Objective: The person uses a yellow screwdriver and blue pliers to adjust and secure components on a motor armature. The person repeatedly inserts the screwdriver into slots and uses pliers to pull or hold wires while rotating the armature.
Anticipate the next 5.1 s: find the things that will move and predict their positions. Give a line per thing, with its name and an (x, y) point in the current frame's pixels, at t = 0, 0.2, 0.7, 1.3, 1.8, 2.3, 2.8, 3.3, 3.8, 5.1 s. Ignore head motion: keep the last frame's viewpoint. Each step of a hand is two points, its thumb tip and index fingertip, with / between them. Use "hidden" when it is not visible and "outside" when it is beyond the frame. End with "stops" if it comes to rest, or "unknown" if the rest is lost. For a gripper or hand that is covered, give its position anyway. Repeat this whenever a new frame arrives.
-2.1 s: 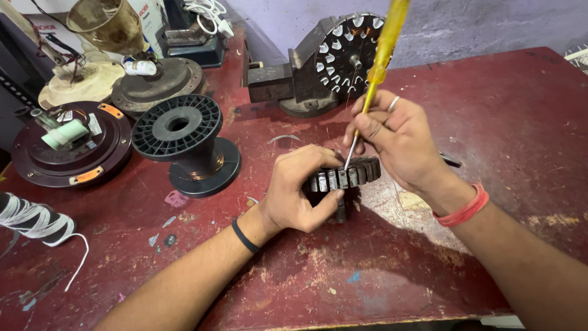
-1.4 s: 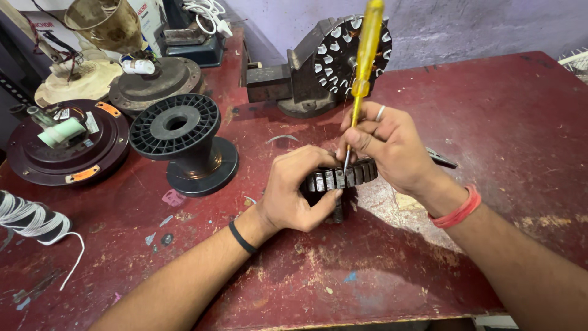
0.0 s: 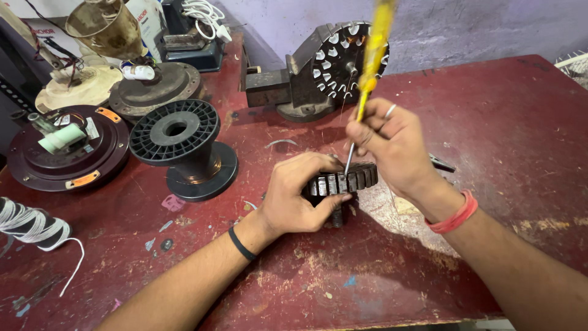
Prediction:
yellow screwdriver: (367, 87) (432, 66) (442, 89) (475, 106) (470, 104) (470, 99) (446, 90) (421, 94) (452, 95) (430, 97)
slotted metal motor armature: (341, 182) (341, 181) (347, 182) (323, 164) (331, 164) (331, 165) (334, 165) (327, 168) stops
left hand: (346, 196)/(337, 171) (338, 194)/(340, 168) (343, 196)/(341, 173) (331, 165)/(317, 145) (341, 169)/(334, 132) (342, 173)/(334, 133) (348, 172)/(329, 129) (340, 171)/(312, 155) (335, 172)/(321, 154) (336, 173)/(320, 157)
right hand: (352, 126)/(352, 122) (398, 87)/(399, 84) (406, 113)/(404, 109) (430, 123)/(428, 116) (421, 120)/(420, 118) (412, 124)/(415, 118) (401, 118)/(403, 114) (398, 117)/(394, 118) (410, 112)/(411, 113) (400, 120)/(397, 124)

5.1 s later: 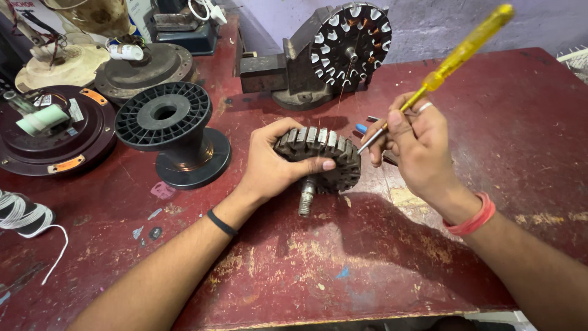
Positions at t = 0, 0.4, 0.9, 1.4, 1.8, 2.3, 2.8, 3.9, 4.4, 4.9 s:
yellow screwdriver: (428, 85) (460, 91) (442, 143) (419, 172) (488, 88) (415, 89) (395, 89) (390, 94) (381, 95) (381, 98)
slotted metal motor armature: (317, 158) (320, 155) (322, 152) (323, 152) (322, 158) (318, 159) (331, 165) (325, 164) stops
left hand: (329, 164)/(313, 146) (335, 158)/(315, 143) (338, 152)/(313, 140) (337, 152)/(312, 141) (335, 161)/(314, 145) (324, 162)/(314, 145) (336, 172)/(335, 129) (337, 171)/(323, 128) (337, 174)/(329, 124) (337, 173)/(328, 127)
right hand: (396, 109)/(393, 114) (413, 115)/(408, 115) (391, 146)/(395, 133) (372, 152)/(373, 149) (429, 103)/(427, 103) (389, 108)/(377, 104) (377, 118)/(365, 114) (371, 119)/(365, 119) (366, 120)/(357, 115) (365, 122)/(360, 119)

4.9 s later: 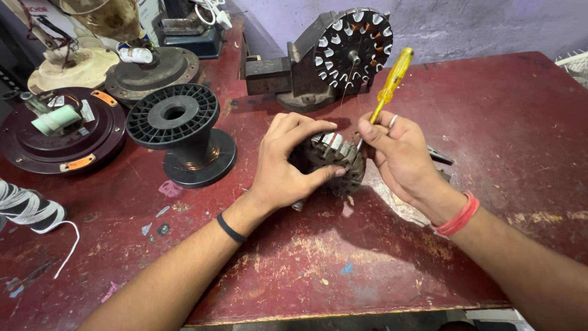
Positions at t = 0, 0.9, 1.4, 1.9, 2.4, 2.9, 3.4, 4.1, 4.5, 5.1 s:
yellow screwdriver: (384, 98) (386, 97) (393, 99) (399, 100) (396, 103) (384, 98) (390, 94) (382, 95) (381, 93) (384, 88)
right hand: (369, 122)/(364, 120) (371, 118)/(367, 118) (375, 117)/(371, 118) (379, 115)/(373, 118) (378, 116)/(373, 119) (371, 119)/(365, 120) (374, 113)/(369, 115) (371, 118)/(365, 117) (370, 117)/(363, 116) (371, 111)/(365, 111)

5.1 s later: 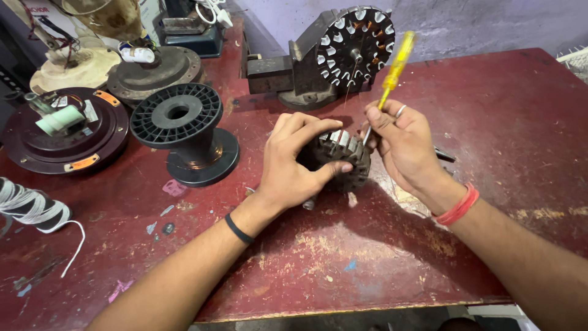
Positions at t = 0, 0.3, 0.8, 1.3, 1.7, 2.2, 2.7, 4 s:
yellow screwdriver: (388, 88) (369, 79) (388, 76) (384, 84) (375, 83) (375, 82) (376, 85) (466, 67)
right hand: (374, 112)/(369, 111) (360, 112)/(356, 112) (372, 119)/(371, 107) (372, 122)/(369, 112) (368, 125)/(363, 113) (367, 126)/(362, 113) (368, 125)/(364, 114) (415, 104)/(407, 110)

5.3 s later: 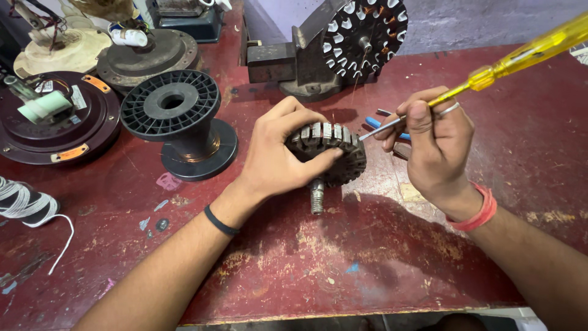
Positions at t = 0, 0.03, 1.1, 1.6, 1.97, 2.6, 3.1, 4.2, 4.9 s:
yellow screwdriver: (474, 83) (477, 83) (392, 114) (372, 174) (388, 184) stops
slotted metal motor armature: (326, 154) (326, 153) (346, 166) (346, 184) (343, 172) (342, 173) (346, 175) stops
blue-handled pliers: (402, 134) (402, 134) (402, 134) (402, 134) (402, 134) (408, 161) (425, 117) (426, 179) (430, 114)
left hand: (337, 153)/(324, 123) (336, 152)/(324, 121) (354, 183)/(340, 153) (345, 200)/(328, 177) (334, 180)/(325, 162) (347, 187)/(330, 162) (353, 191)/(330, 166) (357, 190)/(328, 158) (363, 197)/(343, 162)
right hand: (417, 104)/(405, 112) (417, 105)/(405, 112) (405, 130)/(407, 128) (400, 180)/(412, 189) (398, 150)/(406, 123) (401, 166)/(407, 143) (416, 124)/(423, 104) (409, 150)/(410, 145) (449, 70)/(436, 73)

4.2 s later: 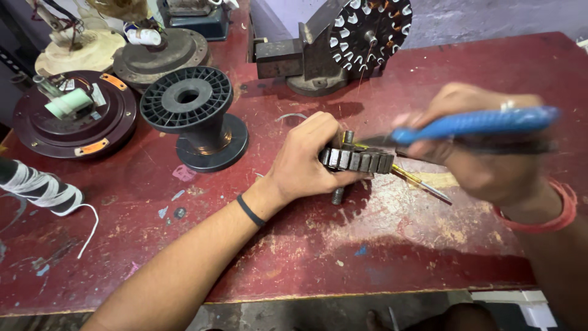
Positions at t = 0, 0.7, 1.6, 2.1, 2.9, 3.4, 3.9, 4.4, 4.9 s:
slotted metal motor armature: (354, 161) (354, 162) (357, 161) (358, 161) (360, 163) (360, 162) (359, 160) (358, 163) (364, 167)
blue-handled pliers: (432, 136) (434, 96) (410, 89) (411, 88) (415, 84) (409, 94) (421, 88) (409, 96) (437, 78)
left hand: (363, 175)/(335, 145) (369, 181)/(350, 148) (366, 180)/(352, 152) (367, 181)/(352, 152) (368, 181)/(353, 154) (368, 181)/(351, 153) (369, 181)/(350, 150) (368, 182)/(350, 153) (368, 188)/(368, 151)
right hand: (414, 134)/(415, 130) (453, 57)/(441, 61) (416, 77)/(403, 67) (416, 76)/(407, 66) (416, 76)/(408, 66) (412, 86)/(397, 75) (426, 74)/(412, 67) (412, 83)/(398, 76) (423, 79)/(428, 54)

